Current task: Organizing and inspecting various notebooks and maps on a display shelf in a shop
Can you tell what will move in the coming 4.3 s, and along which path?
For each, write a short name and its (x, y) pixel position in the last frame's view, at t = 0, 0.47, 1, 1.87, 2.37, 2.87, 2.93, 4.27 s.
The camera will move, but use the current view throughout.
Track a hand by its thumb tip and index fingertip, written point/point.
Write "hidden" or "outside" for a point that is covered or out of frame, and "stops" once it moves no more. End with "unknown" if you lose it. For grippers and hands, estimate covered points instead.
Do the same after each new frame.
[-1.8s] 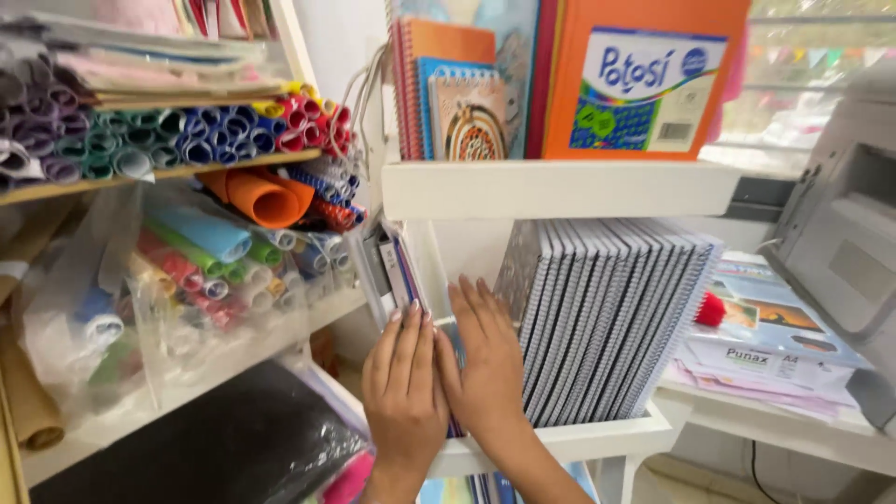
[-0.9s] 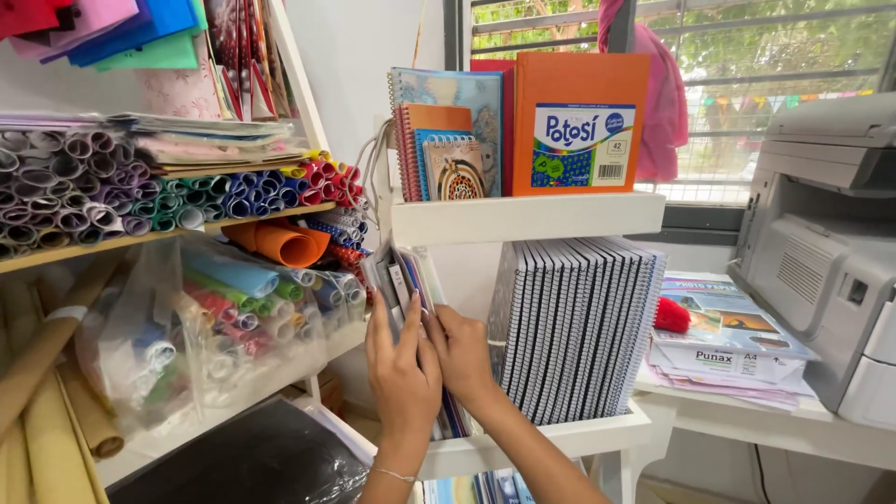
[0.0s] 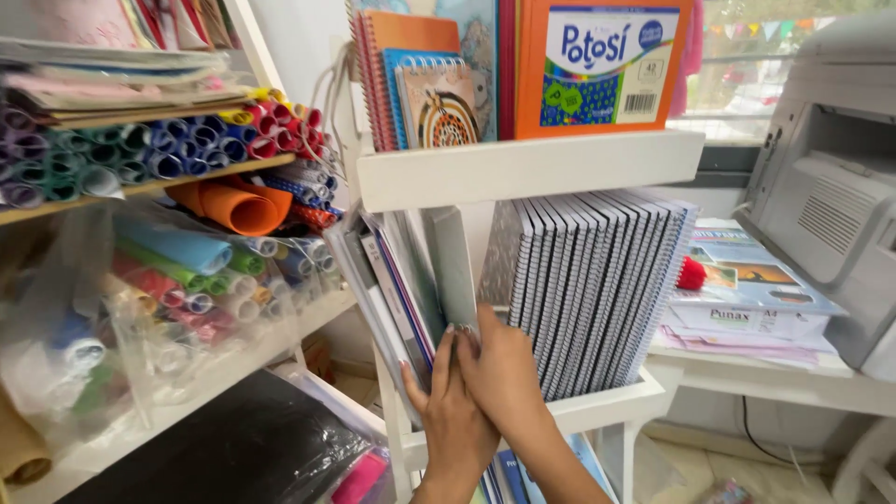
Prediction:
plastic-wrapped Mil28 paper pack with map cover: (452, 287) (469, 309) (463, 301) (428, 293) (420, 257) (250, 175) (159, 99) outside
left hand: (490, 383)/(471, 336) (508, 384)/(491, 347) (513, 376)/(478, 329) unknown
right hand: (464, 332)/(474, 329) (491, 344)/(492, 328) (486, 327)/(497, 314) (494, 385)/(485, 345) (442, 294)/(416, 224) outside outside outside

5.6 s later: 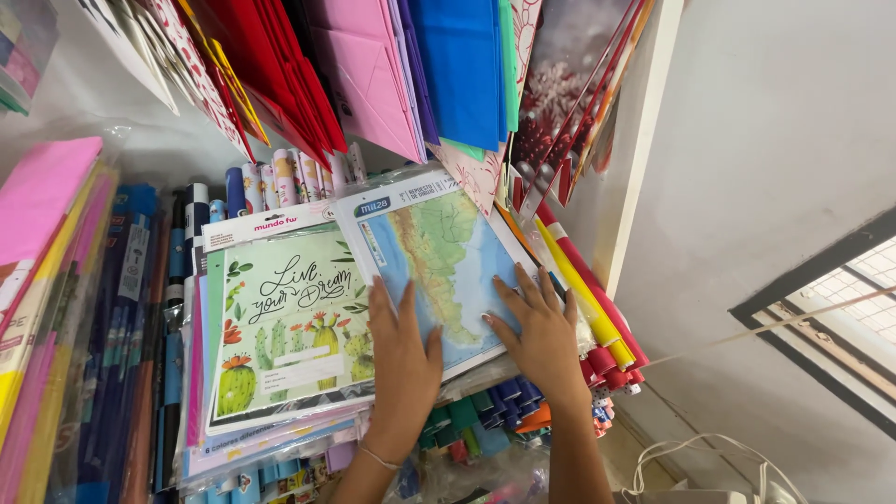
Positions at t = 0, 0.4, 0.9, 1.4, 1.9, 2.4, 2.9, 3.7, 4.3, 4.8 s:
plastic-wrapped Mil28 paper pack with map cover: (442, 274) (443, 269) (440, 270) (482, 271) stops
left hand: (436, 326)/(413, 283) (455, 339)/(435, 298) (462, 363)/(441, 315) (463, 474)/(455, 422) outside outside outside outside outside outside
right hand: (486, 317)/(496, 278) (466, 330)/(467, 291) (469, 326)/(473, 288) (493, 391)/(501, 361) outside outside outside outside outside outside

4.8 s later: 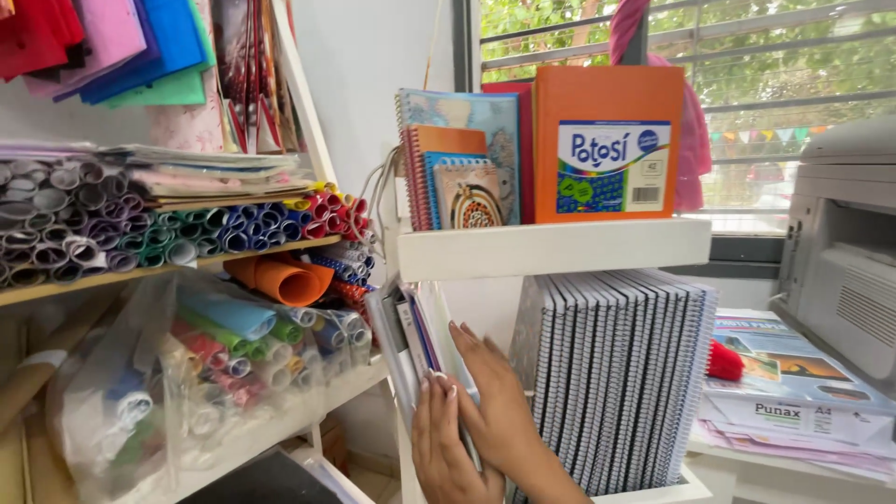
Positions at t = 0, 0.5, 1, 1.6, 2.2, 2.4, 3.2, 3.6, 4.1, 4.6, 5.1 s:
plastic-wrapped Mil28 paper pack with map cover: (440, 333) (440, 333) (437, 335) (465, 356) (489, 369) (497, 371) (477, 364) (452, 351) (385, 202) outside (6, 67)
left hand: (474, 429)/(450, 391) (464, 434)/(460, 393) (464, 439)/(464, 396) (494, 452)/(502, 407) (533, 498)/(568, 455) (517, 499)/(567, 461) (489, 440)/(486, 458) (448, 401)/(450, 391) (327, 293)/(334, 314) outside outside
right hand: (448, 376)/(448, 328) (448, 381)/(437, 344) (448, 392)/(436, 356) (485, 405)/(489, 384) (501, 459)/(499, 456) (506, 447)/(508, 441) (497, 499)/outside (483, 353)/(467, 294) (312, 67)/(335, 92) outside (109, 75)/(167, 66)

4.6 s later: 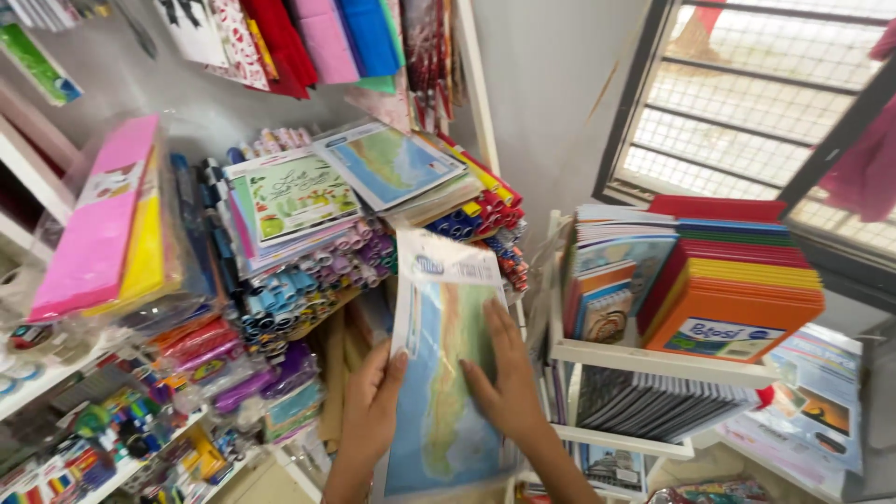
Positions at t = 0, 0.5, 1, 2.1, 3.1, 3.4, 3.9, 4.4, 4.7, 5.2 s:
plastic-wrapped Mil28 paper pack with map cover: (445, 367) (404, 299) (384, 217) (393, 172) (391, 162) (388, 161) (406, 160) stops
left hand: (404, 352)/(419, 353) (336, 279)/(354, 276) (335, 188)/(309, 178) (391, 168)/(358, 157) (394, 183)/(378, 167) (397, 191)/(387, 174) (388, 208)/(378, 186) (445, 317)/(445, 287) (517, 380)/(529, 350) (572, 398)/(591, 360)
right hand: (464, 357)/(484, 304) (434, 287)/(449, 255) (412, 181)/(417, 166) (427, 156)/(437, 147) (398, 178)/(389, 163) (395, 180)/(389, 167) (403, 225)/(399, 199) (460, 337)/(474, 298) (517, 389)/(534, 348) (586, 399)/(606, 363)

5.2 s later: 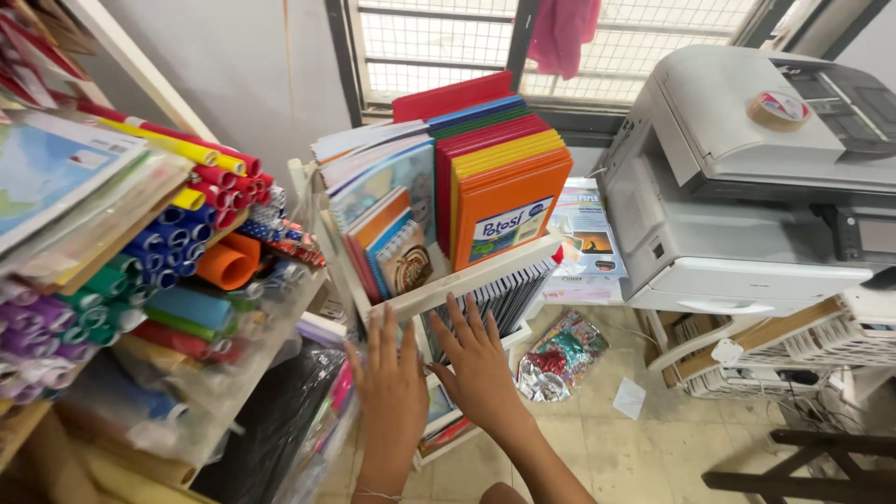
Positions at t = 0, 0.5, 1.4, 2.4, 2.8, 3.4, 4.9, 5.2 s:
plastic-wrapped Mil28 paper pack with map cover: hidden hidden (401, 344) (405, 323) (401, 314) (424, 334) (384, 398) (391, 418)
left hand: (414, 370)/(414, 320) (425, 361)/(414, 339) (416, 372)/(414, 354) (417, 363)/(410, 346) (421, 363)/(416, 348) (421, 365)/(424, 352) (350, 441)/(346, 427) (343, 448)/(312, 435)
right hand: (429, 361)/(430, 313) (422, 344)/(438, 309) (409, 358)/(413, 331) (424, 345)/(422, 327) (426, 356)/(421, 340) (443, 361)/(443, 353) (430, 415)/(445, 382) (421, 416)/(432, 392)

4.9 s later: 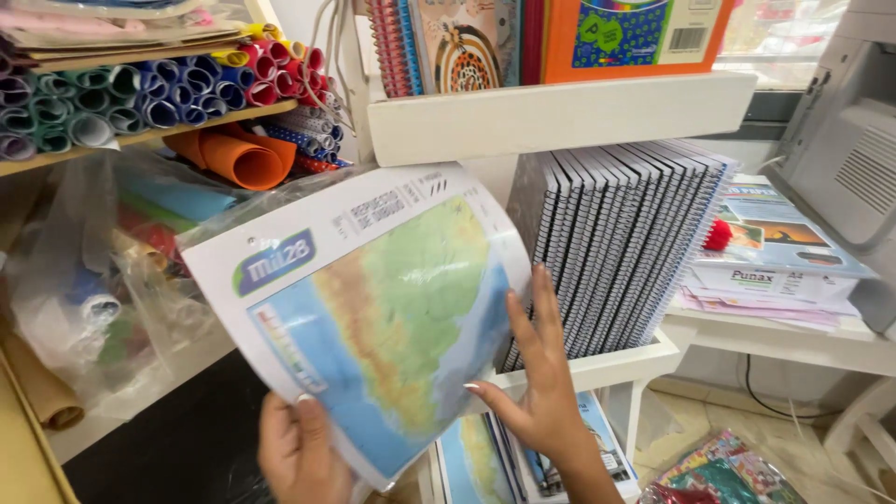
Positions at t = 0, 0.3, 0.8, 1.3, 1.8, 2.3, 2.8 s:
plastic-wrapped Mil28 paper pack with map cover: (385, 319) (390, 369) (348, 390) (169, 228) hidden hidden outside
left hand: (307, 401)/(314, 383) (290, 413)/(251, 376) (319, 421)/(255, 397) (35, 266)/(35, 224) unknown
right hand: (468, 381)/(507, 294) (447, 379)/(476, 316) (372, 400)/(382, 348) (222, 293)/(191, 231) outside outside outside

